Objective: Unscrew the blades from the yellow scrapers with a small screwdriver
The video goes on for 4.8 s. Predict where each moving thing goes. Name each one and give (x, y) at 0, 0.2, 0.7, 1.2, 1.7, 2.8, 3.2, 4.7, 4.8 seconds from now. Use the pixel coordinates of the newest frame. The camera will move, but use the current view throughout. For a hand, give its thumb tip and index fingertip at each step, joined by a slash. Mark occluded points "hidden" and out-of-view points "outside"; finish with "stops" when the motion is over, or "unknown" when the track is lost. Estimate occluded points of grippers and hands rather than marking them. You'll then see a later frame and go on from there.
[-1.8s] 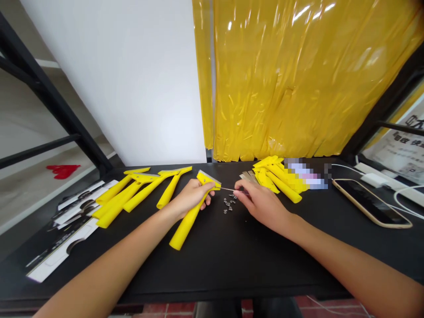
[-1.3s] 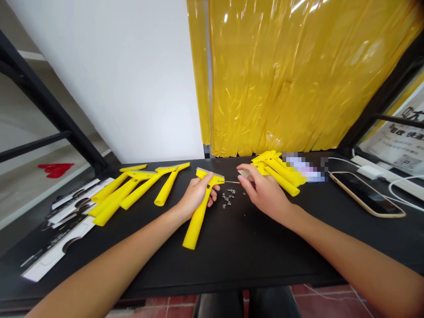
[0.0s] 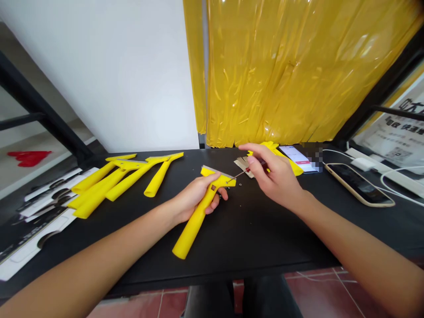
yellow scraper: (201, 210) (201, 211) (200, 209) (199, 210) (199, 211) (197, 189) (196, 187) (198, 213) (199, 216)
small screwdriver: (248, 170) (247, 172) (248, 172) (247, 170) (248, 171) (254, 160) (252, 156) (244, 176) (245, 177)
metal scraper blade: (219, 172) (219, 173) (217, 171) (218, 172) (219, 173) (231, 192) (228, 184) (227, 178) (232, 186)
left hand: (221, 172)/(227, 198) (222, 173)/(225, 198) (221, 172)/(225, 197) (221, 173)/(226, 198) (221, 174)/(227, 197) (215, 185)/(221, 187) (216, 184)/(219, 185) (229, 182)/(228, 186) (232, 186)/(231, 193)
right hand: (249, 163)/(239, 152) (248, 165)/(237, 154) (246, 167)/(235, 160) (244, 169)/(236, 154) (247, 166)/(239, 161) (258, 151)/(256, 158) (255, 152)/(253, 156) (245, 182)/(240, 182) (245, 182)/(241, 182)

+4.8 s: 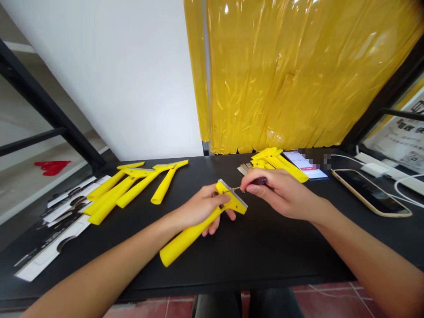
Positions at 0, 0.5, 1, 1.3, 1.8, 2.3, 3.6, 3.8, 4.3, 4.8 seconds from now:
yellow scraper: (202, 223) (211, 235) (203, 226) (203, 221) (192, 204) (195, 199) (191, 190) (191, 186) (194, 194) (193, 194)
small screwdriver: (245, 185) (256, 203) (242, 205) (248, 187) (238, 177) (241, 178) (233, 174) (232, 184) (238, 178) (236, 175)
metal scraper blade: (234, 193) (231, 189) (224, 182) (227, 180) (212, 167) (216, 164) (210, 155) (212, 157) (214, 163) (212, 161)
left hand: (234, 194)/(234, 200) (244, 204)/(247, 209) (234, 193)/(235, 199) (230, 187)/(231, 192) (214, 177)/(213, 176) (218, 173)/(218, 175) (210, 169)/(210, 169) (210, 170)/(210, 173) (211, 174)/(209, 183) (213, 173)/(213, 169)
right hand: (246, 191)/(241, 190) (265, 188)/(265, 214) (244, 208)/(242, 213) (243, 182)/(258, 197) (236, 181)/(242, 179) (242, 179)/(241, 178) (238, 173)/(234, 182) (231, 181)/(239, 198) (235, 182)/(239, 186) (236, 178)/(238, 184)

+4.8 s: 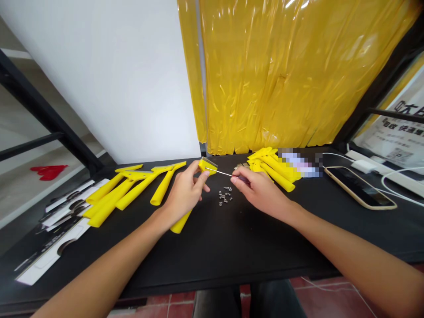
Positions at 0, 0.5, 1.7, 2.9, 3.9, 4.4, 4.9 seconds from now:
yellow scraper: (193, 195) (210, 223) (212, 221) (212, 221) (212, 221) (207, 216) (198, 189)
small screwdriver: (233, 176) (247, 183) (245, 184) (244, 184) (244, 183) (247, 176) (258, 161)
metal scraper blade: (210, 163) (236, 193) (235, 192) (235, 190) (234, 190) (233, 184) (222, 171)
left hand: (211, 174)/(212, 171) (235, 197)/(235, 196) (232, 196)/(229, 197) (233, 194)/(230, 193) (233, 194)/(230, 193) (231, 189)/(226, 192) (215, 183)/(216, 180)
right hand: (234, 179)/(236, 185) (246, 179)/(252, 181) (244, 182)/(238, 174) (244, 180)/(237, 173) (243, 176)/(239, 174) (244, 177)/(242, 175) (259, 154)/(255, 161)

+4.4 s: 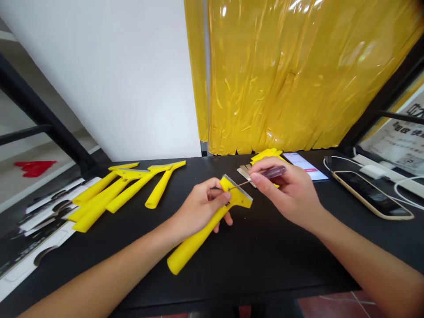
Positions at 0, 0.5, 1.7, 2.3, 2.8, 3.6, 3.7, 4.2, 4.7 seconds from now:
yellow scraper: (209, 223) (198, 191) (203, 194) (205, 213) (199, 213) (201, 214) (201, 214) (200, 215) (212, 194)
small screwdriver: (256, 178) (269, 162) (278, 171) (254, 186) (266, 170) (264, 170) (270, 165) (271, 160) (246, 194)
metal scraper blade: (239, 187) (226, 172) (232, 176) (233, 179) (255, 172) stops
yellow plastic clamp plate: hidden (222, 175) (226, 180) hidden hidden (240, 162) (250, 159) (261, 160) (262, 164)
left hand: (236, 193)/(230, 195) (217, 185)/(219, 182) (218, 191)/(223, 185) (234, 201)/(230, 200) (231, 188)/(226, 194) (226, 184)/(222, 195) (226, 183)/(222, 194) (225, 183)/(225, 195) (202, 168)/(206, 168)
right hand: (253, 180)/(251, 177) (271, 154)/(266, 162) (274, 168)/(263, 172) (240, 184)/(235, 187) (256, 168)/(253, 171) (251, 168)/(249, 176) (261, 163)/(257, 167) (268, 161)/(269, 162) (228, 191)/(236, 198)

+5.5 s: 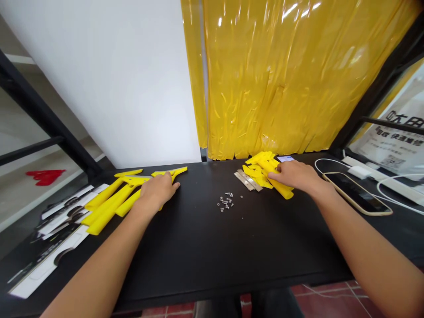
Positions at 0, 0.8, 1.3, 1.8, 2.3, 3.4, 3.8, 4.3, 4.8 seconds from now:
yellow scraper: (275, 178) (284, 170) stops
small screwdriver: hidden (277, 156) (251, 176) (250, 176) (246, 176) (238, 180) (236, 176) (235, 182) (239, 180)
yellow scraper: (166, 183) (189, 195) (194, 198) (193, 207) (194, 203) (194, 205) (191, 202) (194, 189) (197, 210)
left hand: (177, 183)/(170, 183) (203, 176)/(205, 174) (212, 177)/(212, 195) (214, 179)/(207, 187) (215, 181)/(207, 194) (213, 180)/(212, 190) (209, 180)/(208, 190) (209, 179)/(212, 171) (217, 184)/(218, 193)
right hand: (270, 174)/(279, 175) (273, 150)/(266, 149) (256, 174)/(249, 174) (257, 177)/(249, 174) (252, 179)/(245, 176) (243, 189)/(236, 182) (239, 181)/(239, 189) (236, 184)/(241, 193) (241, 182)/(240, 176)

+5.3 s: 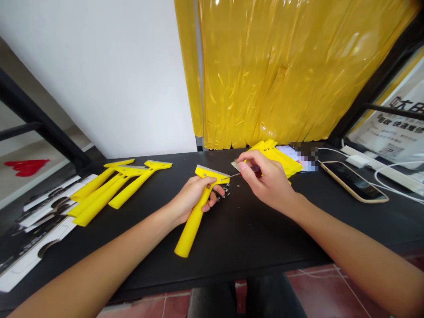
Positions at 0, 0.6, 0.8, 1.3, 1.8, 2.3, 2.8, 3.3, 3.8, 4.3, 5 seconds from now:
left hand: (218, 179)/(222, 189) (221, 182)/(224, 198) (222, 183)/(224, 197) (223, 185)/(224, 198) (221, 185)/(221, 200) stops
right hand: (242, 168)/(239, 166) (245, 167)/(237, 161) (242, 169)/(238, 168) (241, 170)/(236, 161) (240, 171)/(235, 167) (241, 165)/(238, 165) (241, 168)/(235, 160) (242, 175)/(232, 161) (239, 173)/(234, 160) (239, 172)/(233, 167) (238, 173)/(234, 159)

